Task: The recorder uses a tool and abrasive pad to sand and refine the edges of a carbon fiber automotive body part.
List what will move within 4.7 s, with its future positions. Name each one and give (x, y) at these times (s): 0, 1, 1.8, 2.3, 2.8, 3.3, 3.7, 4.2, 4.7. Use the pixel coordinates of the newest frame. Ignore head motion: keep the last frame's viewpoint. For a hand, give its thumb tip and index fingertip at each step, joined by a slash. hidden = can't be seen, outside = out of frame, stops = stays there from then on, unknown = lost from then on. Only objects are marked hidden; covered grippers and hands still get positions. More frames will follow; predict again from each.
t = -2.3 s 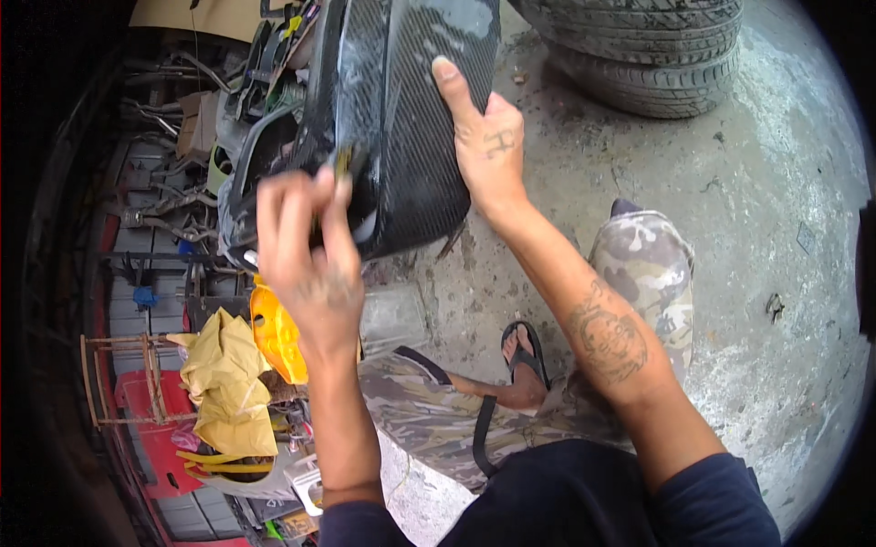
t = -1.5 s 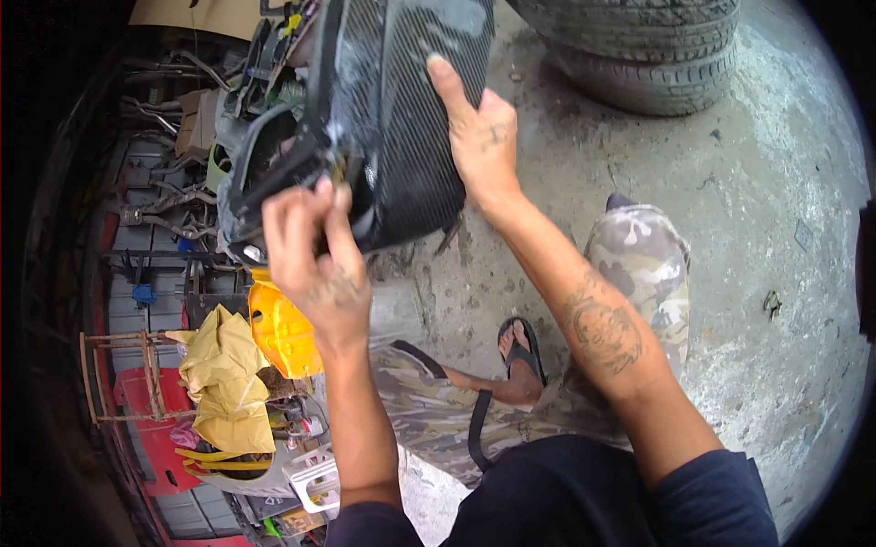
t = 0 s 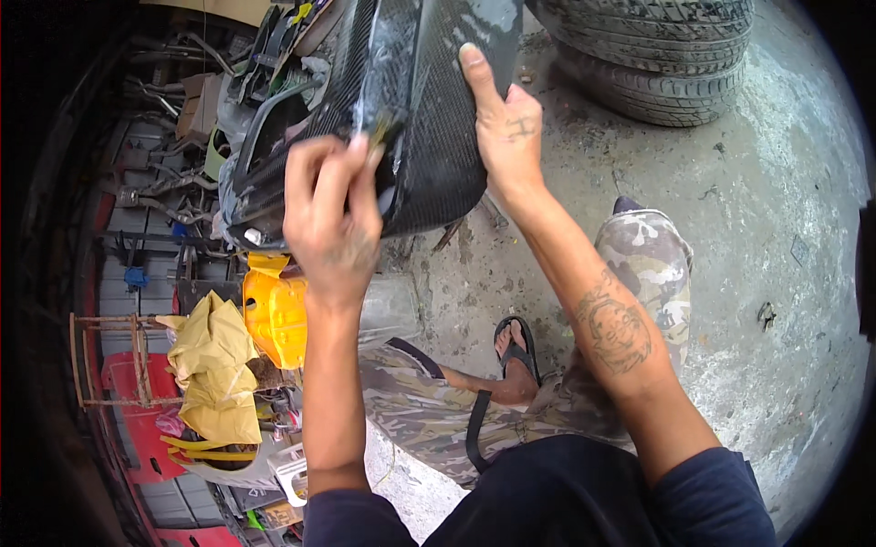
carbon fiber bumper panel: (397, 116) (384, 157) (394, 165) (416, 150) (379, 192) (392, 200) stops
sanding stick wrapped in sandpaper: (379, 137) hidden hidden (416, 49) (495, 284) (510, 260) (519, 256) stops
left hand: (366, 162)/(363, 152) (284, 308)/(289, 309) (246, 285)/(245, 287) (396, 54)/(388, 53) (489, 281)/(480, 270) (503, 246)/(499, 236) (508, 245)/(504, 242) (510, 245)/(506, 244) (510, 242)/(497, 229)
right hand: (471, 51)/(486, 113) (507, 52)/(479, 86) (512, 73)/(499, 111) (497, 82)/(498, 114) (520, 92)/(523, 120) (573, 98)/(572, 106) (479, 233)/(465, 184) (498, 219)/(494, 195) (485, 241)/(478, 221)

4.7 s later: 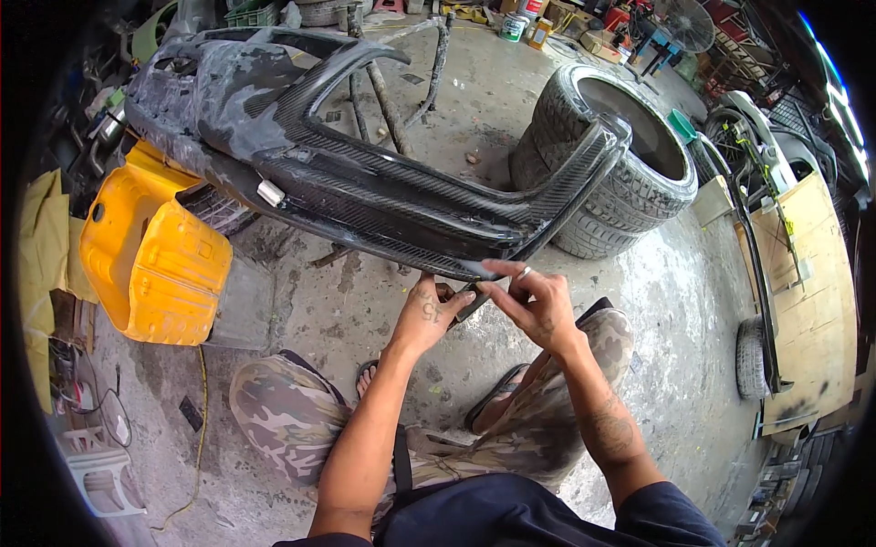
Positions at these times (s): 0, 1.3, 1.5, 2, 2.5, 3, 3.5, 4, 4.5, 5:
carbon fiber bumper panel: (363, 189) (363, 169) (379, 173) (367, 183) (382, 186) (400, 168) (409, 161) (355, 138) (340, 135) (303, 130)
sanding stick wrapped in sandpaper: (469, 304) hidden hidden (460, 303) (448, 303) (452, 303) (458, 301) (472, 293) (494, 293) (498, 290)
small white sanding block: (271, 193) hidden hidden (569, 191) (575, 183) (603, 135) (611, 119) (429, 133) (289, 59) (205, 69)
left hand: (471, 291)/(450, 274) (451, 298)/(452, 271) (450, 297)/(451, 271) (463, 291)/(449, 271) (456, 289)/(440, 273) (462, 289)/(437, 243) (469, 288)/(441, 239) (479, 282)/(439, 238) (494, 284)/(451, 243) (494, 282)/(463, 240)
right hand: (490, 282)/(491, 263) (260, 208)/(258, 198) (276, 202)/(271, 187) (557, 201)/(582, 173) (569, 193)/(587, 170) (599, 140)/(613, 127) (611, 119)/(618, 114) (427, 153)/(446, 110) (280, 75)/(283, 38) (195, 89)/(200, 58)

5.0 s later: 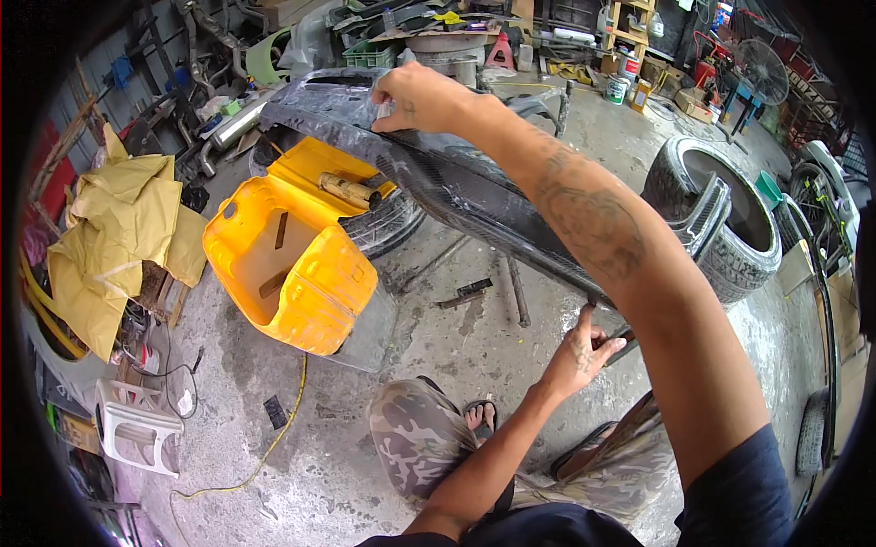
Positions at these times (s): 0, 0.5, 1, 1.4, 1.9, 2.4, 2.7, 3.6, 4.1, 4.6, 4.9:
carbon fiber bumper panel: (465, 185) (489, 186) (516, 195) (515, 206) (505, 211) (525, 212) (550, 226) (554, 227) (548, 225) stops
sanding stick wrapped in sandpaper: (617, 345) (626, 346) (615, 344) (344, 249) (353, 188) (364, 136) (457, 145) (462, 142) (447, 134) (452, 144) (452, 146)
left hand: (616, 338)/(593, 300) (625, 339)/(600, 292) (612, 339)/(588, 298) (359, 263)/(350, 245) (299, 264)/(295, 265) (364, 133)/(362, 118) (450, 150)/(462, 133) (448, 143)/(456, 134) (440, 130)/(440, 119) (444, 141)/(448, 131) (447, 145)/(449, 134)
right hand: (378, 128)/(378, 99) (387, 111)/(379, 82) (689, 299)/(663, 299) (684, 277)/(653, 270) (688, 289)/(653, 265) (680, 289)/(651, 264) (674, 279)/(641, 261) stops

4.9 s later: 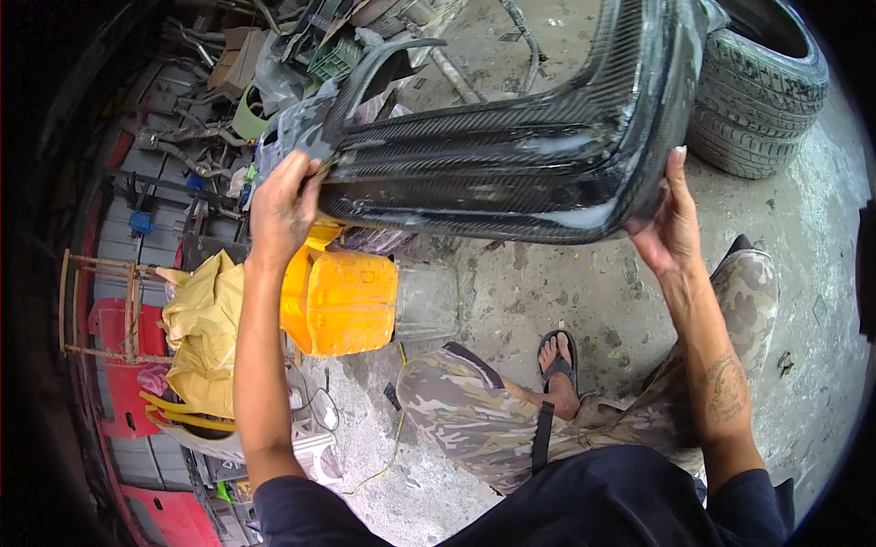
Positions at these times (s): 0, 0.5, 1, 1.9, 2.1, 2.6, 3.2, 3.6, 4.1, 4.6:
sanding stick wrapped in sandpaper: (322, 170) (313, 172) (323, 162) (287, 163) (320, 161) (327, 165) (301, 170) (313, 176) (297, 188) (305, 270)
left hand: (319, 170)/(309, 167) (305, 173)/(289, 175) (319, 164)/(306, 163) (295, 162)/(282, 167) (314, 167)/(301, 164) (321, 171)/(308, 166) (294, 174)/(283, 170) (309, 177)/(310, 165) (296, 191)/(294, 180) (315, 279)/(310, 277)
right hand: (679, 145)/(624, 142) (678, 141)/(624, 141) (678, 143)/(626, 141) (682, 147)/(625, 143) (685, 146)/(632, 142) (686, 149)/(631, 145) (685, 152)/(631, 145) (685, 154)/(631, 146) (688, 157)/(632, 150) (694, 159)/(639, 149)

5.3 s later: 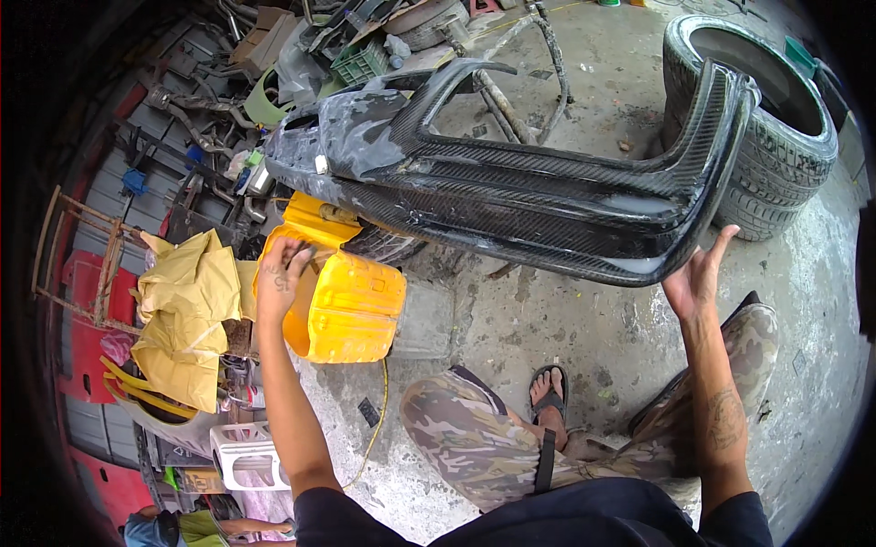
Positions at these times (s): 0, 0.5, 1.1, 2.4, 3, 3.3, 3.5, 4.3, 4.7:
carbon fiber bumper panel: (506, 194) (517, 221) (526, 238) (519, 237) (520, 238) (518, 228) stops
sanding stick wrapped in sandpaper: (312, 253) (563, 332) (514, 318) (550, 304) (561, 307) (562, 303) (566, 305) (544, 321) (549, 320)
left hand: (305, 253)/(297, 253) (569, 332)/(567, 319) (585, 302)/(583, 287) (555, 309)/(551, 278) (569, 307)/(563, 285) (563, 291)/(553, 286) (564, 292)/(555, 294) stops
right hand: (732, 224)/(661, 205) (698, 226)/(638, 215) (684, 239)/(629, 233) (592, 288)/(586, 279) (591, 275)/(585, 268) (599, 274)/(588, 273) (591, 287)/(584, 279) (577, 305)/(573, 294) (576, 311)/(571, 299)

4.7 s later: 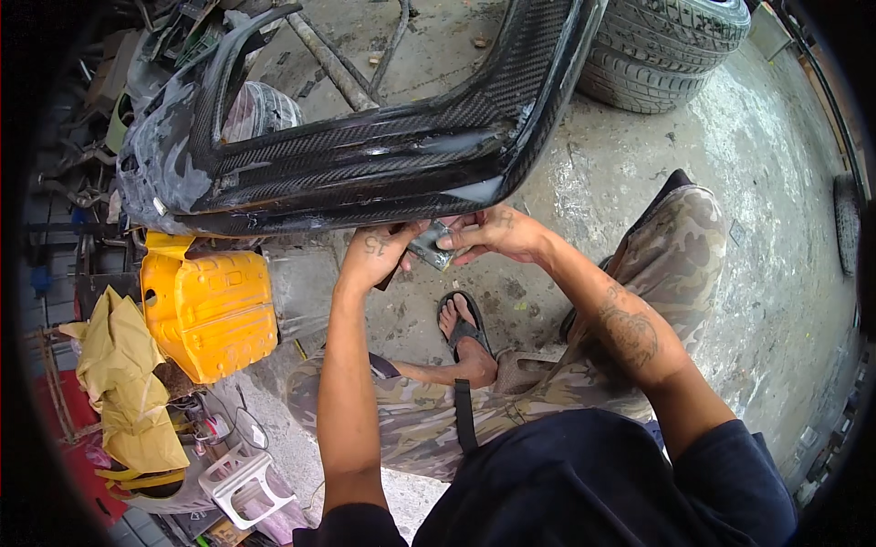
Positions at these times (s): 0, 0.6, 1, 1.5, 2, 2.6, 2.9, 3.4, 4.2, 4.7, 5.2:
carbon fiber bumper panel: (349, 161) (349, 161) (348, 161) (347, 164) (345, 164) (352, 171) (345, 170) (359, 92) (459, 39) (462, 13) (458, 10)
sanding stick wrapped in sandpaper: (418, 252) (421, 253) (413, 251) (417, 252) (419, 254) (410, 253) (418, 225) (395, 228) outside outside outside
left hand: (429, 215)/(424, 214) (435, 222)/(431, 222) (424, 214)/(425, 205) (414, 213)/(414, 195) (413, 212)/(418, 200) (421, 216)/(426, 211) (420, 228)/(412, 218) (403, 232)/(393, 219) outside outside outside
right hand: (443, 234)/(438, 220) (447, 219)/(441, 206) (451, 211)/(444, 204) (456, 206)/(447, 197) (455, 208)/(445, 198) (459, 204)/(461, 198) (572, 106)/(525, 113) (552, 21)/(497, 31) outside outside outside

